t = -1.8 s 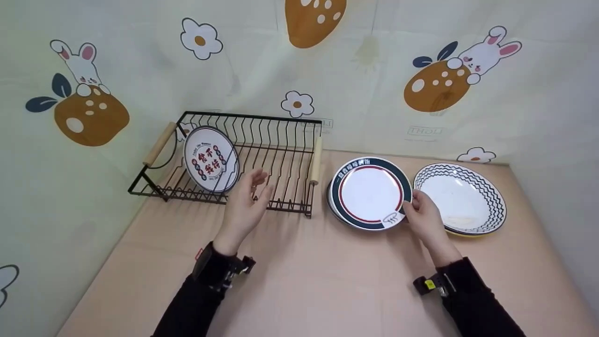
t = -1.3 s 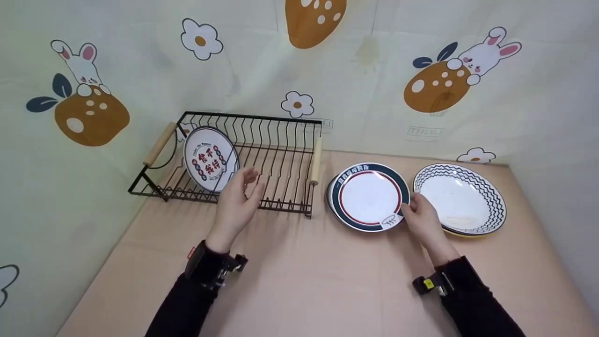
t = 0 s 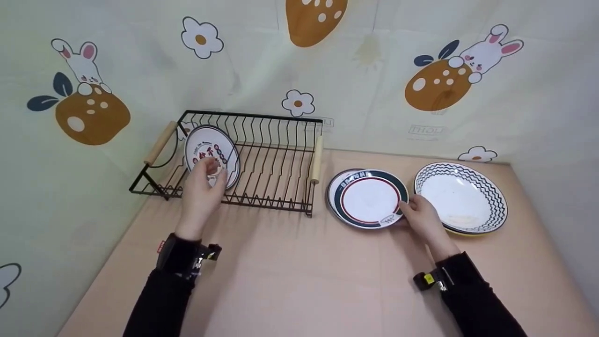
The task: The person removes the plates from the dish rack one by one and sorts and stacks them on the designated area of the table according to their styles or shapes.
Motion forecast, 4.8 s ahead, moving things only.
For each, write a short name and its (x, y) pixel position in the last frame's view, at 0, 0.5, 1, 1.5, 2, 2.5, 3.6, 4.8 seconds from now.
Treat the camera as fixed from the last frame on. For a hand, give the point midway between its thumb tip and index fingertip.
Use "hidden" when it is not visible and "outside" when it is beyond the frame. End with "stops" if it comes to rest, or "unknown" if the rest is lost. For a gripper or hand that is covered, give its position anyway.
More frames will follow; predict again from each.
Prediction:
left hand: (216, 167) (201, 161) (189, 158) (184, 156) (181, 156) (183, 159) stops
right hand: (397, 204) (397, 205) (399, 204) (396, 204) (396, 201) (396, 198) (397, 190) (388, 188)

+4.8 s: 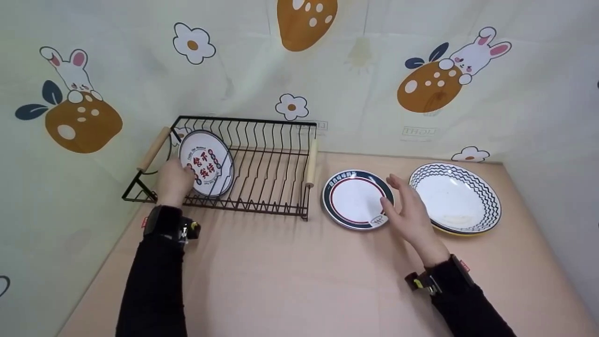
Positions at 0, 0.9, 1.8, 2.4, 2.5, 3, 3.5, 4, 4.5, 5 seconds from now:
white plate with red Chinese characters: (206, 164) (202, 155) (192, 136) (202, 136) (204, 136) (221, 138) (236, 142) (252, 146) (273, 152) (295, 161)
left hand: (180, 166) (180, 165) (171, 153) (179, 153) (181, 154) (197, 157) (211, 161) (226, 164) (244, 168) (265, 174)

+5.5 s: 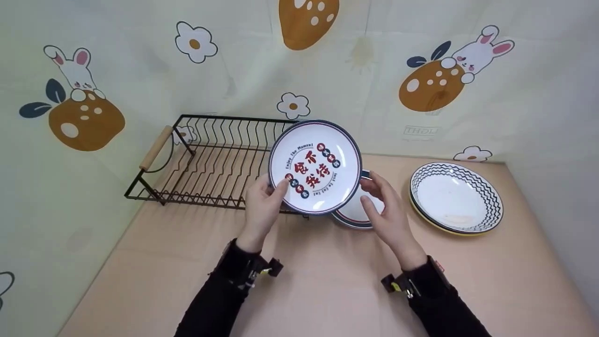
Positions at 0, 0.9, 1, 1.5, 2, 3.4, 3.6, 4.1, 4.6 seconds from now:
white plate with red Chinese characters: (315, 168) (334, 179) (335, 179) (345, 177) (352, 177) (367, 182) (367, 185) (366, 192) (366, 195)
left hand: (283, 179) (301, 188) (303, 188) (308, 189) (300, 188) (272, 187) (269, 188) (260, 187) (253, 187)
right hand: (363, 187) (366, 193) (368, 194) (376, 193) (382, 194) (397, 198) (397, 200) (396, 203) (396, 205)

